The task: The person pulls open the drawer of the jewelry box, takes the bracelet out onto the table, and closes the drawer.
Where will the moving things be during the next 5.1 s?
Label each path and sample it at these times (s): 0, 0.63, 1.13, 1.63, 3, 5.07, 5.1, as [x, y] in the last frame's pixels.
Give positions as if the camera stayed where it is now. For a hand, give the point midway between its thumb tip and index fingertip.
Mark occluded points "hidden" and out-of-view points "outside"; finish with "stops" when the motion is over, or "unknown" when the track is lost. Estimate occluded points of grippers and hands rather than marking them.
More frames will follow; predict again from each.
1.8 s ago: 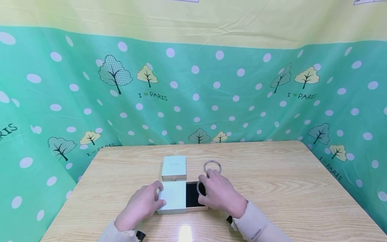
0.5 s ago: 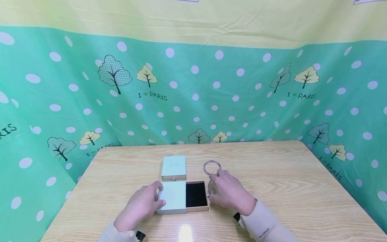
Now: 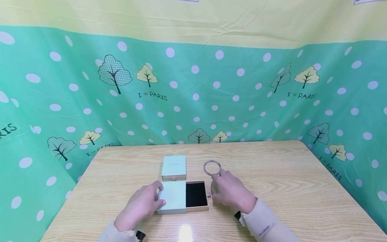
right hand: [212, 194] [212, 198] [211, 199] [212, 199] [208, 192] [200, 196] [200, 196]

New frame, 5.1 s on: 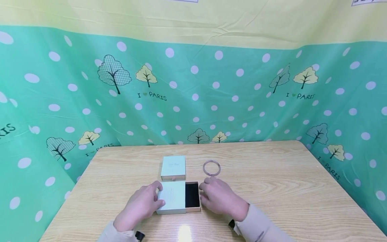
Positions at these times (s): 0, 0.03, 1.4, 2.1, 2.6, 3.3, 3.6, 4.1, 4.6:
right hand: [199, 196] [199, 197] [194, 201] [192, 202] [192, 204] [192, 206] stops

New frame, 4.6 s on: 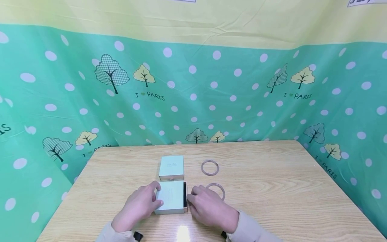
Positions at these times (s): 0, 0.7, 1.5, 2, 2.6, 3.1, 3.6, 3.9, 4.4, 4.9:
left hand: [158, 199] [158, 199] [155, 201] [154, 209] [156, 210] [156, 209] [155, 210] [155, 207] [157, 205] [157, 203]
right hand: [188, 207] [184, 206] [186, 203] [178, 188] [177, 191] [177, 191] [177, 194] [178, 195] [179, 197] [179, 200]

